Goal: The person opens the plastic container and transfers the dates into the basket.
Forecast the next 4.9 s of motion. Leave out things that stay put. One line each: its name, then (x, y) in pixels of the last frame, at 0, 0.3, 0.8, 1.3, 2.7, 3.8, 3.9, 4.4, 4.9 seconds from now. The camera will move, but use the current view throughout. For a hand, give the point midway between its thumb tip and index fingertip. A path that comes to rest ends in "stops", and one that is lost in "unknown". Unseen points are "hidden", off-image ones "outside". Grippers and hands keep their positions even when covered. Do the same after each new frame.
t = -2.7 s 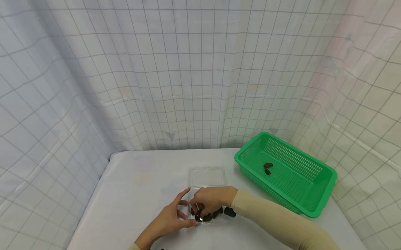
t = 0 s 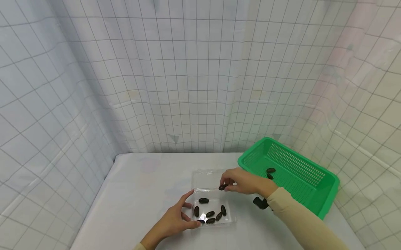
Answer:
dark brown date: (222, 187) (227, 181) (238, 169) (251, 162) (259, 161) stops
right hand: (217, 189) (221, 183) (232, 172) (244, 165) (254, 161) (234, 168) (231, 172) (215, 188) (202, 202)

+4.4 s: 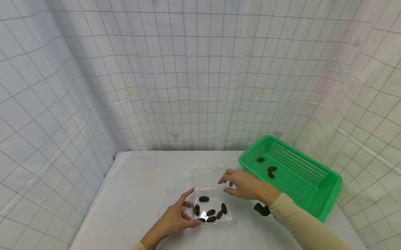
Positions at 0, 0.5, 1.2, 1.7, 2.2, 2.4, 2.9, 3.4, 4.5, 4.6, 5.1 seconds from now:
dark brown date: (204, 199) (204, 199) (206, 206) (207, 207) (208, 206) (208, 205) (210, 202) (215, 195) (232, 178) (234, 176) (244, 169)
right hand: (215, 187) (202, 202) (198, 207) (200, 211) (200, 209) (200, 208) (203, 205) (208, 196) (225, 180) (227, 178) (236, 170)

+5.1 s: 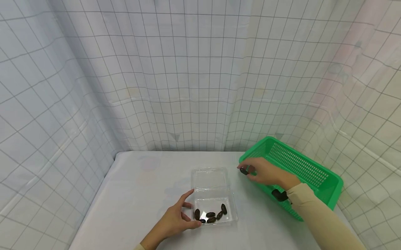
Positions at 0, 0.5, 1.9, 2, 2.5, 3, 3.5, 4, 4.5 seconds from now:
dark brown date: (244, 171) (253, 164) (261, 170) stops
right hand: (237, 172) (244, 165) (256, 162) (255, 162) (251, 160) (243, 162) (232, 171) (218, 188) (212, 206)

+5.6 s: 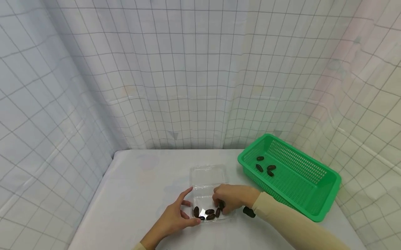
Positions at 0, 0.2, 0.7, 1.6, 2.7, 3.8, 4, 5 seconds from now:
dark brown date: (222, 206) (222, 205) (221, 200) (238, 173) (261, 159) (261, 163) stops
right hand: (215, 209) (215, 209) (213, 203) (230, 176) (255, 160) (257, 162) (254, 161) (242, 164)

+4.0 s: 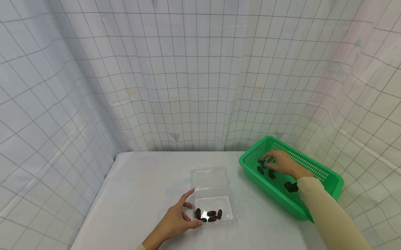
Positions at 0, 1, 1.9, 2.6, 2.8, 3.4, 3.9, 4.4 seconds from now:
right hand: (256, 163) (244, 165) (224, 185) (216, 196) (214, 199) (210, 210) (213, 215) (214, 215)

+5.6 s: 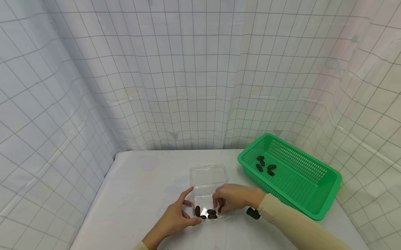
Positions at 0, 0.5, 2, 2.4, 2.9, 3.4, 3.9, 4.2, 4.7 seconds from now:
dark brown date: (220, 208) (222, 204) (247, 170) (261, 164) (279, 168) stops
right hand: (213, 209) (214, 205) (240, 172) (255, 165) (270, 169) (275, 169) (269, 165) (262, 163) (248, 167)

